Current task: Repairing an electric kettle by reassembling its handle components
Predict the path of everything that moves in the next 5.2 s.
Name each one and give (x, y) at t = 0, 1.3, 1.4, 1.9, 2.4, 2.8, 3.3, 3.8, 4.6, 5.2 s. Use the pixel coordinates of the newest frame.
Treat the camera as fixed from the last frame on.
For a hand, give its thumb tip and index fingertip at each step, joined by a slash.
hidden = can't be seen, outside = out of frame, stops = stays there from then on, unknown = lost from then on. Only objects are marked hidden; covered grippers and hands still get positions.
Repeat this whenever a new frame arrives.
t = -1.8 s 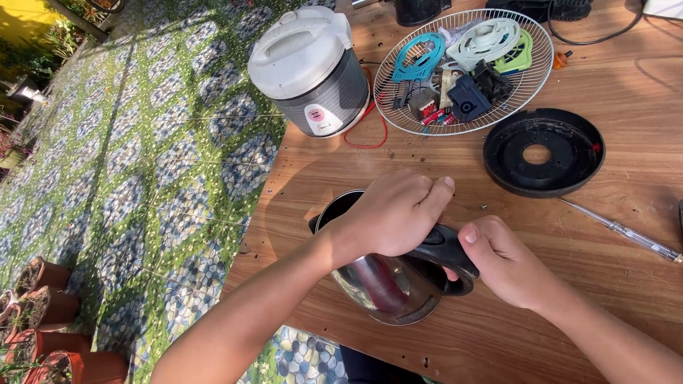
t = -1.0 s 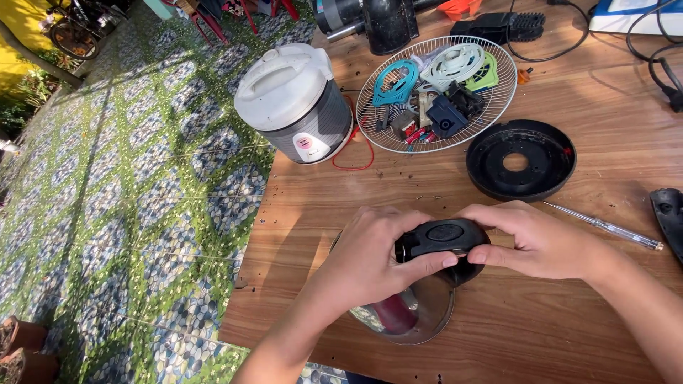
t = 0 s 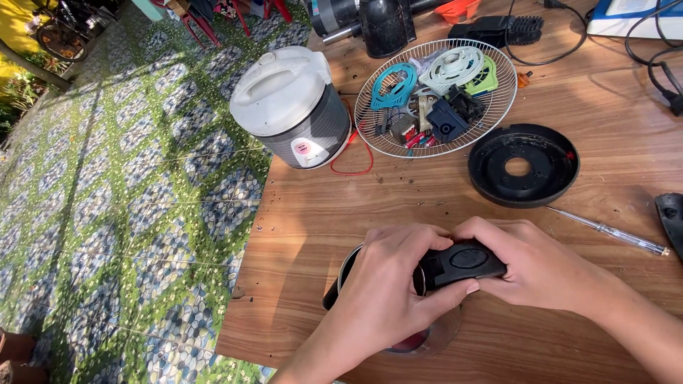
steel electric kettle with black handle: (403, 299) (413, 298) (410, 296) (416, 294) (425, 289) (423, 298) (419, 304) (414, 301) (410, 296) (405, 295)
left hand: (471, 284)/(448, 250) (468, 285)/(443, 259) (465, 281)/(442, 258) (458, 271)/(454, 240) (456, 279)/(453, 238) (460, 290)/(450, 255) (469, 296)/(459, 257) (461, 291)/(455, 257) (451, 281)/(442, 253) (439, 287)/(443, 244)
right hand: (467, 280)/(454, 245) (489, 291)/(459, 248) (486, 286)/(461, 242) (482, 282)/(483, 245) (483, 280)/(473, 239) (500, 302)/(463, 252) (509, 287)/(509, 286) (514, 262)/(486, 289) (492, 274)/(455, 245) (478, 309)/(452, 241)

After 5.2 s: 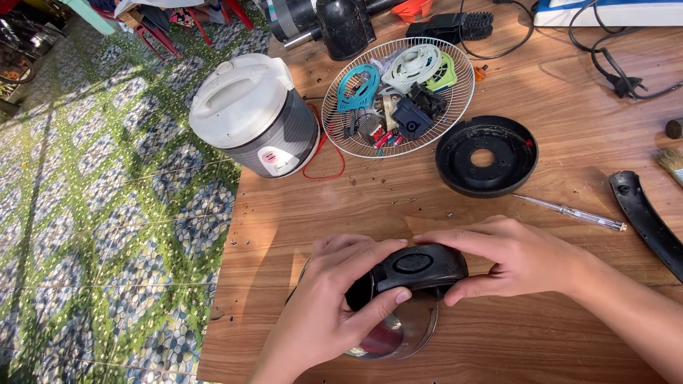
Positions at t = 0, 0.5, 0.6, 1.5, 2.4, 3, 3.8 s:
steel electric kettle with black handle: (376, 303) (374, 298) (374, 300) (381, 301) (366, 300) (353, 300) (348, 295)
left hand: (406, 293)/(407, 247) (411, 290)/(401, 248) (414, 293)/(402, 255) (420, 290)/(412, 248) (381, 308)/(394, 250) (363, 273)/(363, 276) (346, 291)/(344, 296)
right hand: (449, 307)/(419, 241) (452, 284)/(424, 242) (454, 293)/(428, 248) (453, 291)/(429, 249) (418, 321)/(426, 337) (396, 345)/(366, 381) (373, 372)/(372, 381)

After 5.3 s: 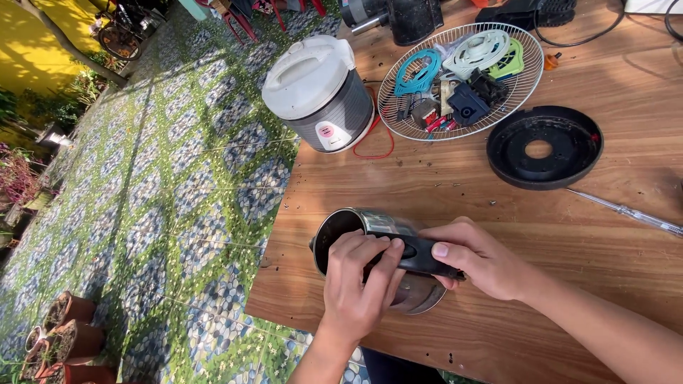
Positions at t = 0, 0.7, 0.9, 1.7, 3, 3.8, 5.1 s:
steel electric kettle with black handle: (382, 261) (388, 253) (390, 253) (383, 266) (390, 213) (391, 215) (400, 204)
curved black plastic handle cover: outside outside outside outside (507, 123) (538, 134) (467, 209)
left hand: (403, 260)/(399, 243) (415, 233)/(411, 204) (422, 229)/(421, 201) (388, 251)/(387, 239) (400, 192)/(406, 178) (409, 208)/(409, 192) (408, 206)/(412, 174)
right hand: (428, 248)/(425, 278) (443, 216)/(439, 245) (448, 191)/(441, 248) (470, 191)/(479, 163) (544, 154)/(572, 84) (524, 161)/(555, 105) (445, 225)/(455, 198)

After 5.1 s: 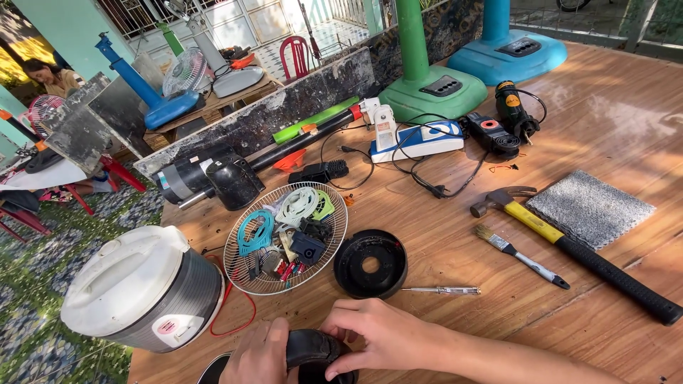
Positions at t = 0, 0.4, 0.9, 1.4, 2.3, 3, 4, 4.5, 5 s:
steel electric kettle with black handle: (283, 368) (283, 368) outside outside (274, 373) (273, 371) (274, 369) (274, 377) outside
curved black plastic handle cover: (339, 357) (340, 356) (319, 360) (319, 361) (327, 358) (327, 355) (331, 353) (331, 350) (322, 345)
left hand: (292, 366)/(283, 329) (296, 367)/(282, 326) (279, 362)/(278, 350) (292, 370)/(279, 344) (283, 368)/(271, 338) (283, 366)/(271, 340) (285, 366)/(270, 347) (288, 356)/(275, 331) (270, 363)/(269, 352)
right hand: (330, 379)/(328, 344) (328, 377)/(321, 340) (322, 364)/(306, 342) (321, 363)/(307, 340) (322, 360)/(311, 338) (317, 365)/(311, 336) (324, 357)/(311, 334) (321, 363)/(316, 322) (320, 363)/(312, 338)

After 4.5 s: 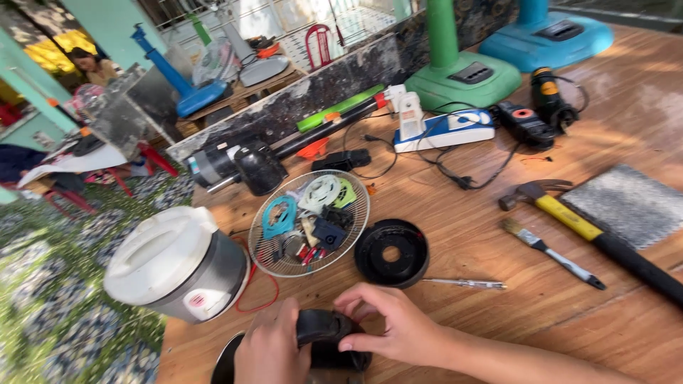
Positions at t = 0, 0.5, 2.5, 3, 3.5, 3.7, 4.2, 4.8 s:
steel electric kettle with black handle: (293, 357) (290, 379) hidden (305, 345) (304, 348) (303, 347) (307, 335) (307, 336)
left hand: (307, 339)/(295, 314) (290, 344)/(289, 334) unknown
right hand: (340, 348)/(335, 308) (338, 348)/(331, 324) (347, 340)/(337, 318) (351, 340)/(338, 320) (348, 346)/(338, 315) (348, 343)/(336, 314) (348, 343)/(336, 318) (346, 341)/(330, 319)

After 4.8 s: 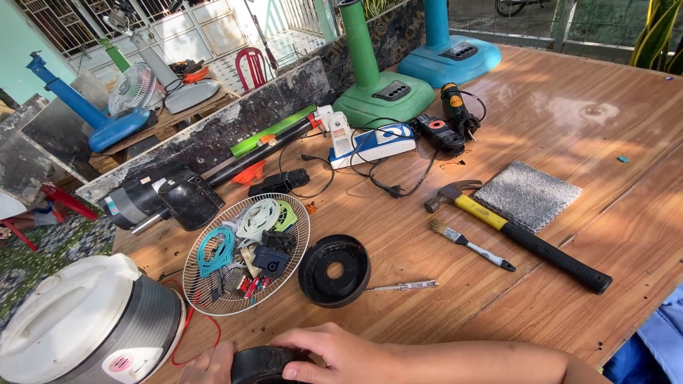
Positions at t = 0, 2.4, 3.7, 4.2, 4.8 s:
steel electric kettle with black handle: (251, 373) (268, 369) outside outside outside
curved black plastic handle cover: (286, 363) (296, 364) (313, 359) (314, 357) (309, 365)
left hand: (269, 367)/(239, 364) (266, 359)/(262, 370) outside/(257, 374) outside/(258, 370) (266, 377)/(273, 372)
right hand: (285, 369)/(270, 349) (301, 357)/(330, 363) (331, 337)/(303, 341) (324, 370)/(303, 346) (303, 355)/outside

